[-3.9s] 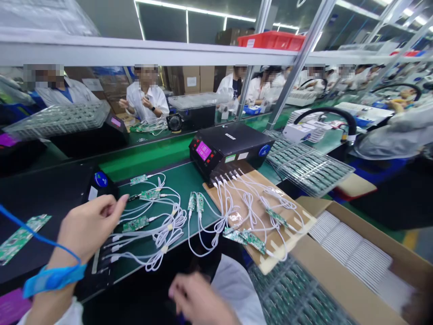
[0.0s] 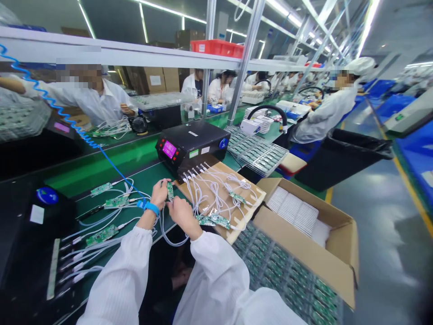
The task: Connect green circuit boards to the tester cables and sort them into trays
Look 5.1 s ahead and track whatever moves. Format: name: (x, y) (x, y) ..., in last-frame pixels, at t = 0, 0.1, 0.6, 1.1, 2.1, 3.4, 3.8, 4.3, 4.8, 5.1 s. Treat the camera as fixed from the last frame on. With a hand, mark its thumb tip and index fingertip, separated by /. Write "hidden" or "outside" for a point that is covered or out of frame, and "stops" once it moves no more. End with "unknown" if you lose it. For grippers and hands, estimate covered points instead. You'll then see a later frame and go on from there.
green circuit board: (170, 190) (170, 191) (171, 188) (168, 190) (201, 215) (204, 220) (201, 227) (216, 226) (223, 219) (222, 211)
green circuit board: (205, 220) (205, 220) (205, 220) (205, 220) hidden (208, 216) (204, 226) (217, 228) (226, 220) (225, 210)
green circuit board: (221, 221) (221, 221) (221, 221) (221, 221) hidden hidden (225, 219) (226, 222) (231, 212) (229, 206)
left hand: (168, 176)/(170, 181) (167, 177)/(171, 180) (166, 178)/(168, 179) (163, 177)/(165, 177) (208, 212)/(208, 207) (203, 211)/(200, 206) (197, 209)/(199, 209) (231, 224)/(224, 216) (239, 220)/(233, 206) (233, 206)/(228, 200)
right hand: (169, 203)/(173, 204) (171, 202)/(172, 204) (174, 201)/(172, 203) (170, 203)/(174, 202) (205, 210)/(205, 215) (221, 223)/(220, 220) (224, 227)/(217, 216) (225, 219)/(221, 218) (234, 210)/(237, 213) (242, 203)/(239, 213)

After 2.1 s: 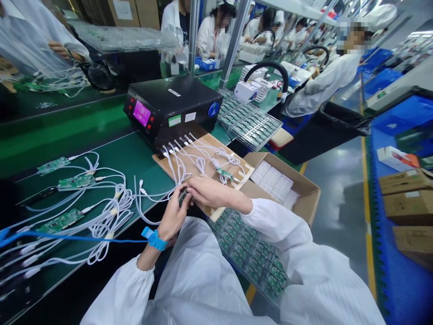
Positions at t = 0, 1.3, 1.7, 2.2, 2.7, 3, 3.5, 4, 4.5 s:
green circuit board: (183, 196) (184, 204) (179, 213) (199, 207) (208, 200) (207, 190) (207, 181) hidden hidden
green circuit board: hidden (191, 196) (185, 209) (200, 208) (210, 200) (210, 189) (210, 182) hidden hidden
green circuit board: hidden hidden (208, 200) (210, 202) (216, 193) (214, 186) (214, 185) (204, 175) (213, 167)
left hand: (191, 193)/(191, 186) (185, 192)/(182, 185) (177, 191)/(181, 190) (216, 204)/(209, 195) (225, 200)/(219, 185) (219, 186)/(214, 177) (216, 172)/(213, 170) (209, 153)/(212, 159) (232, 159)/(220, 152)
right hand: (187, 190)/(188, 196) (205, 203)/(204, 199) (208, 206)/(201, 195) (210, 197)/(206, 196) (220, 189)/(223, 193) (229, 182)/(226, 192) (225, 195)/(220, 194) (241, 199)/(228, 177) (226, 156)/(224, 158)

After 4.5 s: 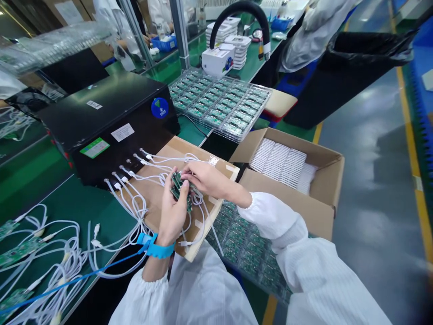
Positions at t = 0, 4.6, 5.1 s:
left hand: (188, 181)/(177, 169) (199, 299)/(202, 271) (200, 305)/(203, 276)
right hand: (183, 175)/(183, 177) (290, 232)/(291, 241) (291, 241)/(288, 246)

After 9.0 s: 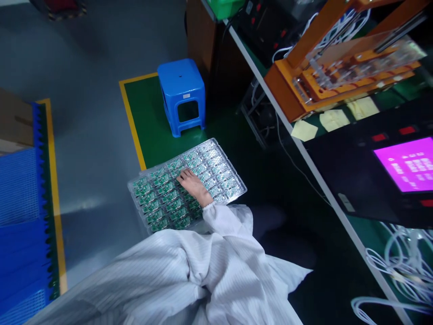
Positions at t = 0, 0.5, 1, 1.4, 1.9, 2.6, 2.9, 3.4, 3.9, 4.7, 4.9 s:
right hand: (184, 181)/(178, 179) (184, 188)/(183, 188) unknown

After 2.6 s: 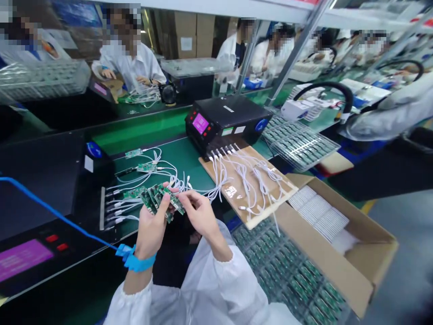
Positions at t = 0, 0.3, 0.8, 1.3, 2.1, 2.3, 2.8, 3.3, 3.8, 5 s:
bunch of green circuit boards: (161, 201) (165, 178) (164, 160) (166, 155) (170, 156) (170, 157) (172, 157) (173, 156) (175, 156) (172, 158)
white tester cable: (203, 192) (199, 187) (196, 186) (192, 181) (191, 183) (191, 183) (192, 180) (194, 178) (196, 181) (193, 187)
left hand: (168, 191)/(166, 185) (169, 167)/(168, 165) (176, 151)/(172, 155) (178, 149)/(172, 154) (183, 151)/(178, 158) (183, 151)/(177, 156) (185, 154)/(178, 154) (183, 149)/(182, 153) (183, 150)/(183, 153) (179, 148)/(180, 151)
right hand: (180, 195)/(178, 198) (194, 178)/(193, 181) (185, 178)/(190, 173) (186, 176)/(185, 173) (186, 177)/(185, 174) (186, 177)/(185, 175) (187, 175)/(185, 171) (189, 169)/(188, 168) (187, 168)/(187, 168) (190, 174)/(190, 174)

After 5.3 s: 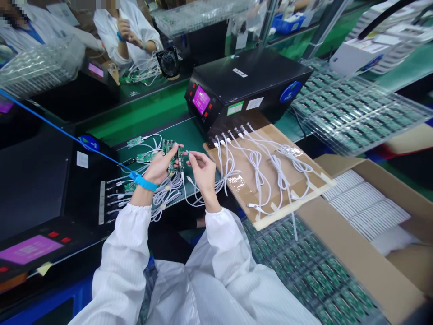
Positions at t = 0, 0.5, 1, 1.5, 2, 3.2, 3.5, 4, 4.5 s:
bunch of green circuit boards: (170, 152) (173, 152) (174, 153) (174, 151) (174, 151) (182, 150) (184, 150) (181, 151) (179, 151)
left hand: (181, 141)/(184, 148) (187, 147)/(186, 154) (191, 152)/(183, 157) (188, 146)/(185, 153) (188, 152)/(183, 155) (188, 140)/(188, 146) (187, 141)/(191, 145) (183, 137)/(189, 142) (182, 141)/(185, 142)
right hand: (190, 154)/(189, 153) (189, 151)/(187, 151) (188, 152)/(186, 153) (210, 182)/(199, 173) (203, 192)/(201, 190) (199, 183)/(196, 181) stops

